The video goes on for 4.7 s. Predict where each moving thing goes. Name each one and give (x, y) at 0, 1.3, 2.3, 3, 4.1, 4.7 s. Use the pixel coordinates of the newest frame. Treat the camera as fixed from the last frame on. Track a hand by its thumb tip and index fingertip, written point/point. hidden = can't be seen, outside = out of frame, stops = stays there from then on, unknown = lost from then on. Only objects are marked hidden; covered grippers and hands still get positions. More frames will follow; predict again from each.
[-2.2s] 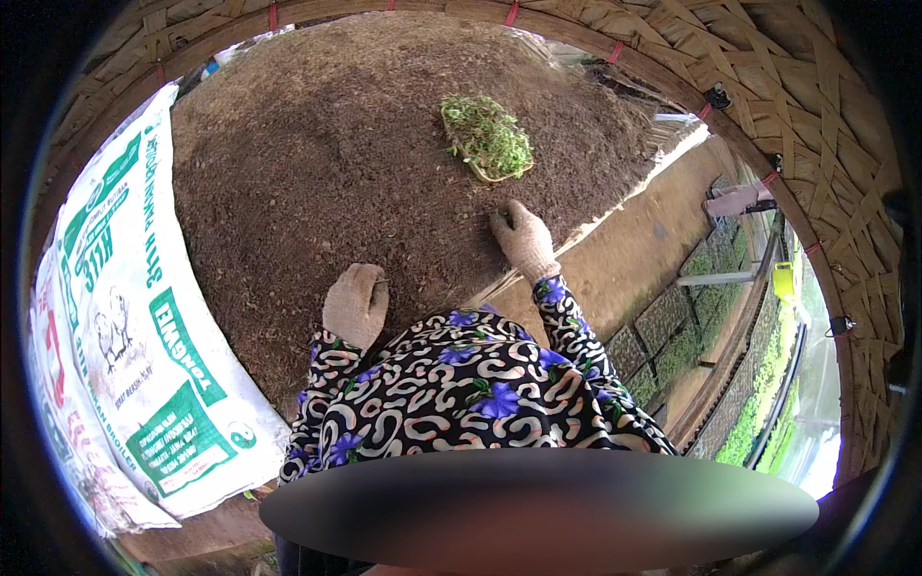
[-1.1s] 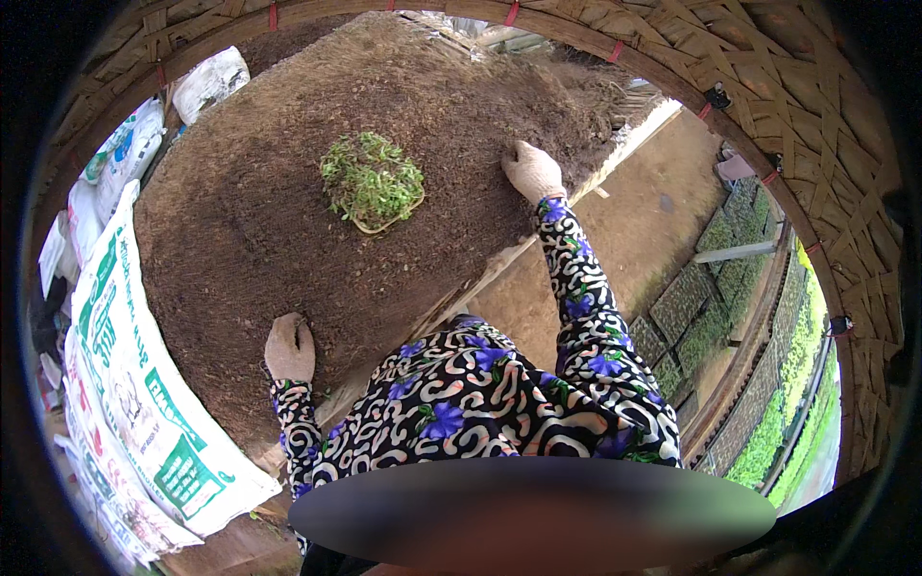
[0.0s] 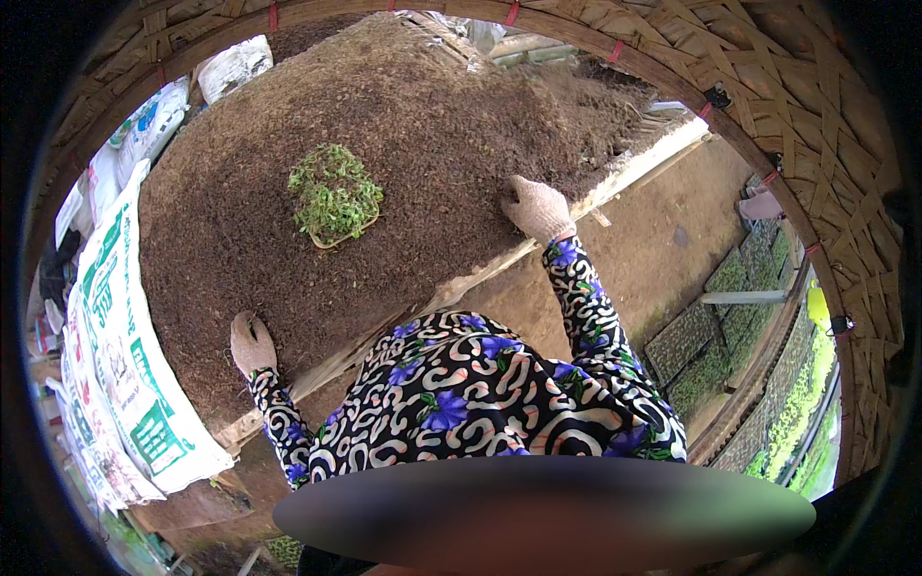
left hand: (253, 319)/(246, 313) (257, 325)/(248, 318) (261, 321)/(252, 315) (313, 204)/(301, 178) (182, 370)/(180, 368) (210, 364)/(204, 359)
right hand: (506, 203)/(516, 189) (475, 143)/(483, 137) (338, 161)/(334, 152) (368, 167)/(361, 147) (348, 287)/(340, 282) (311, 307)/(304, 301)

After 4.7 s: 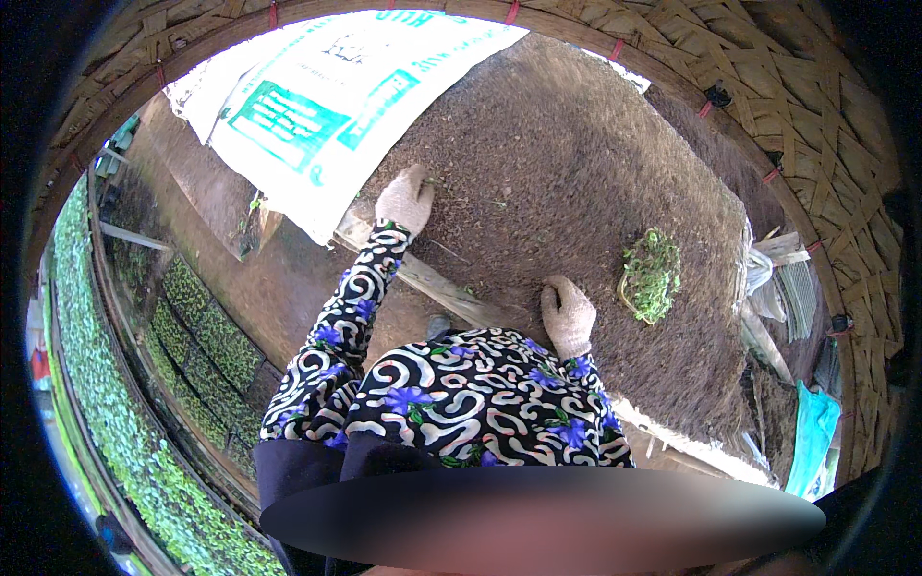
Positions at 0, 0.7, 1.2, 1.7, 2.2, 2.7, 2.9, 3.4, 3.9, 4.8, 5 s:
small basket of green weeds: (650, 276) (650, 276) (650, 276) (650, 276) (650, 276) (650, 276) (650, 276) (638, 272) (633, 268) (578, 237) (578, 237)
left hand: (432, 186)/(429, 174) (488, 212)/(491, 199) (412, 176)/(409, 162) (439, 156)/(436, 143) (502, 221)/(504, 211) (500, 215)/(500, 205) (496, 212)/(496, 201) (485, 205)/(489, 186) (482, 204)/(480, 188) stops
right hand: (549, 289)/(550, 279) (554, 287)/(556, 277) (556, 286)/(559, 277) (556, 287)/(560, 277) (554, 287)/(560, 278) (553, 284)/(558, 275) (555, 286)/(558, 275) (661, 302)/(664, 300) (646, 294)/(651, 285) (645, 239)/(655, 233) (650, 233)/(653, 232)

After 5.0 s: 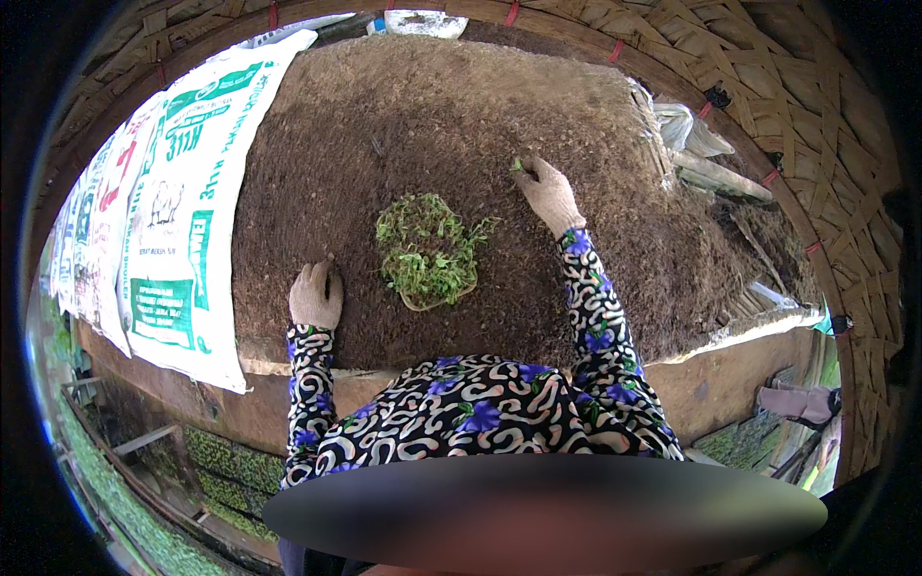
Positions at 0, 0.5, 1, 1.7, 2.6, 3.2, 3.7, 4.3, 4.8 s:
small green weed sprig: (516, 166) (487, 205) (479, 198) (496, 144) (493, 117) hidden hidden hidden hidden
left hand: (331, 276)/(324, 262) (332, 277)/(325, 263) (333, 277)/(327, 264) (332, 279)/(326, 263) (337, 281)/(329, 267) (350, 275)/(341, 260) (349, 274)/(342, 256) (346, 275)/(340, 262) (337, 278)/(330, 257)
right hand: (513, 178)/(520, 171) (491, 213)/(498, 198) (483, 199)/(489, 185) (485, 151)/(493, 147) (486, 114)/(498, 113) (471, 106)/(481, 95) (454, 138)/(461, 132) (472, 119)/(482, 101) (435, 233)/(427, 196)

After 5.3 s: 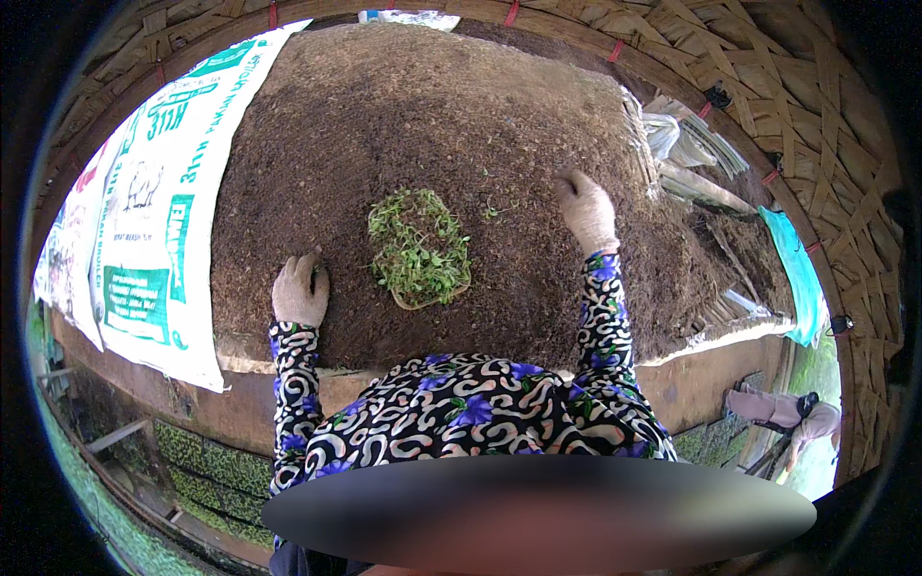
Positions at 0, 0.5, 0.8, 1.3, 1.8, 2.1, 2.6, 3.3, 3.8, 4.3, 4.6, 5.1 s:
right hand: (560, 180)/(560, 171) (507, 181)/(513, 177) (484, 173)/(489, 166) (483, 136)/(493, 134) (443, 236)/(434, 211) (504, 171)/(512, 158) (477, 147)/(488, 142) (586, 136)/(589, 137) (585, 121)/(591, 122) (561, 117)/(567, 119) (532, 125)/(544, 126) (518, 105)/(523, 104)

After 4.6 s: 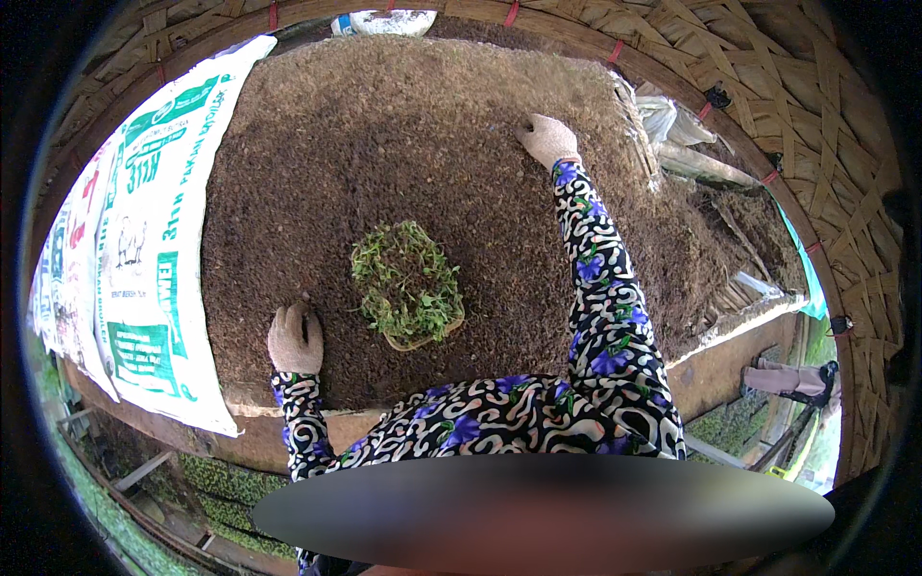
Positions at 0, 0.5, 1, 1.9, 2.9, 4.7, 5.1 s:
right hand: (518, 127)/(531, 125) (500, 106)/(507, 104) (468, 90)/(480, 89) (442, 98)/(446, 92) (491, 123)/(494, 117) (493, 206)/(497, 192) (507, 188)/(513, 183)

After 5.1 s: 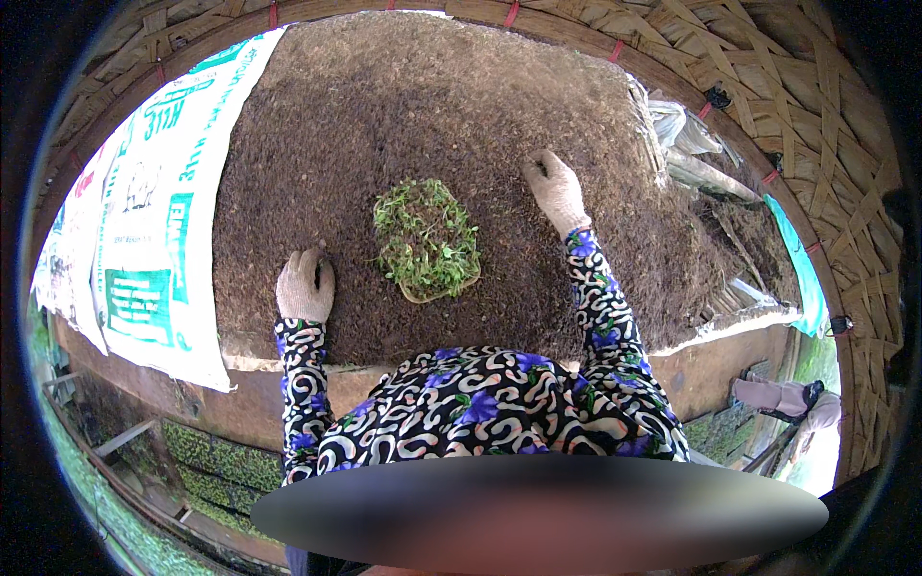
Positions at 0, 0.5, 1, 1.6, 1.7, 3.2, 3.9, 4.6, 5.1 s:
left hand: (321, 265)/(315, 245) (323, 265)/(315, 251) (322, 265)/(314, 251) (318, 263)/(311, 250) (319, 262)/(312, 250) (319, 259)/(311, 246) (318, 261)/(311, 248) (449, 325)/(454, 307) (454, 329)/(461, 308)
right hand: (526, 164)/(531, 161) (500, 186)/(502, 171) (510, 249)/(513, 215) (513, 279)/(512, 219) (522, 256)/(514, 206) (539, 170)/(561, 150) (565, 209)/(565, 197) (600, 221)/(608, 211) (556, 226)/(560, 218)

